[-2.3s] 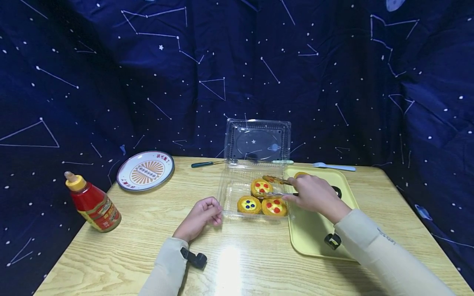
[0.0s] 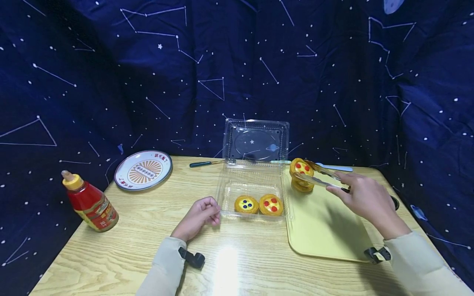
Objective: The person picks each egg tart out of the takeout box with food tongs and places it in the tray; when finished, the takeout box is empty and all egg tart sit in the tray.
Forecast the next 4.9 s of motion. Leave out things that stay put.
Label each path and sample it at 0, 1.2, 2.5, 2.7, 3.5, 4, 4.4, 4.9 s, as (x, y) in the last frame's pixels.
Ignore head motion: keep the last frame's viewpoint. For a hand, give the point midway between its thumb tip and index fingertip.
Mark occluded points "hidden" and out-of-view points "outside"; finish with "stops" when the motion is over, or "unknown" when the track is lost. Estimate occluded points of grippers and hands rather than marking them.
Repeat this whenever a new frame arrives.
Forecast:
metal food tongs with black handle: (339, 183) (363, 197) (360, 192) (355, 192) (327, 193) (304, 192) (291, 200) (286, 202)
egg tart with red berries: (301, 169) (328, 182) stops
right hand: (334, 180) (358, 195) (355, 188) (350, 187) (321, 189) (300, 191) (286, 198) (281, 201)

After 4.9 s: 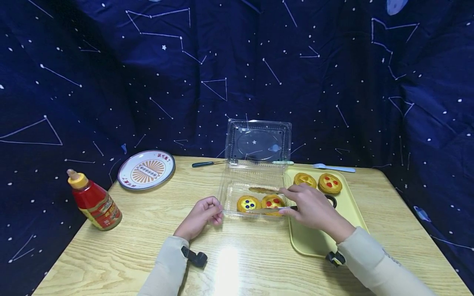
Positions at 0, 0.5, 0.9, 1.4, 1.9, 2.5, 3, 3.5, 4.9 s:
metal food tongs with black handle: (289, 202) (285, 201) (285, 203) (283, 202) (285, 200) (298, 195) (317, 193) (337, 199) (346, 214)
egg tart with blueberries: (249, 205) (249, 201) (249, 202) (249, 201) (250, 198) (262, 188) (279, 184) (297, 185) (307, 202)
right hand: (283, 201) (279, 200) (279, 202) (277, 203) (279, 201) (293, 195) (312, 192) (330, 195) (338, 211)

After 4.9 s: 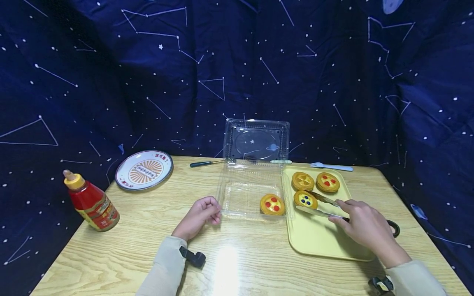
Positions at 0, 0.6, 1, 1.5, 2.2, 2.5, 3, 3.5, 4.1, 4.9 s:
metal food tongs with black handle: (344, 213) (344, 213) (344, 211) (336, 206) (314, 203) (308, 202) (304, 203) (301, 204) (300, 202) (297, 203)
right hand: (336, 209) (337, 209) (336, 206) (328, 203) (306, 200) (302, 200) (297, 201) (293, 203) stops

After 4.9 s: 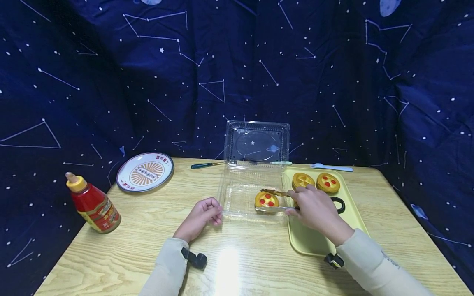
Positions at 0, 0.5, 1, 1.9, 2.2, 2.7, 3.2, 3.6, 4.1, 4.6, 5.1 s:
metal food tongs with black handle: (298, 203) (301, 202) (312, 203) (351, 205) (361, 208) (376, 215) (376, 218) (374, 220) (373, 220) (374, 221) (380, 214)
egg tart with red berries: (267, 201) (267, 199) (277, 195) (310, 191) (318, 191) (333, 197) (336, 202) stops
right hand: (292, 203) (295, 201) (307, 200) (343, 201) (351, 203) (367, 210) (368, 213) (365, 215) (364, 216) (367, 214) (377, 207)

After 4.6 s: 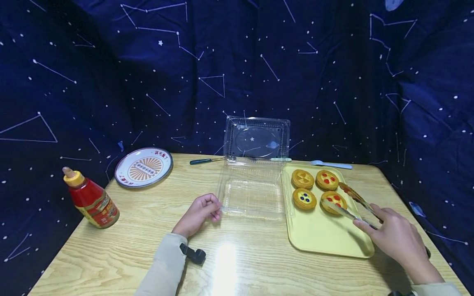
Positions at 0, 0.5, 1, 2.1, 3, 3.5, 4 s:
metal food tongs with black handle: (373, 219) (380, 212) (388, 208) (382, 208) stops
right hand: (366, 212) (376, 205) (386, 201) (380, 201) (380, 208) (382, 203) (391, 197)

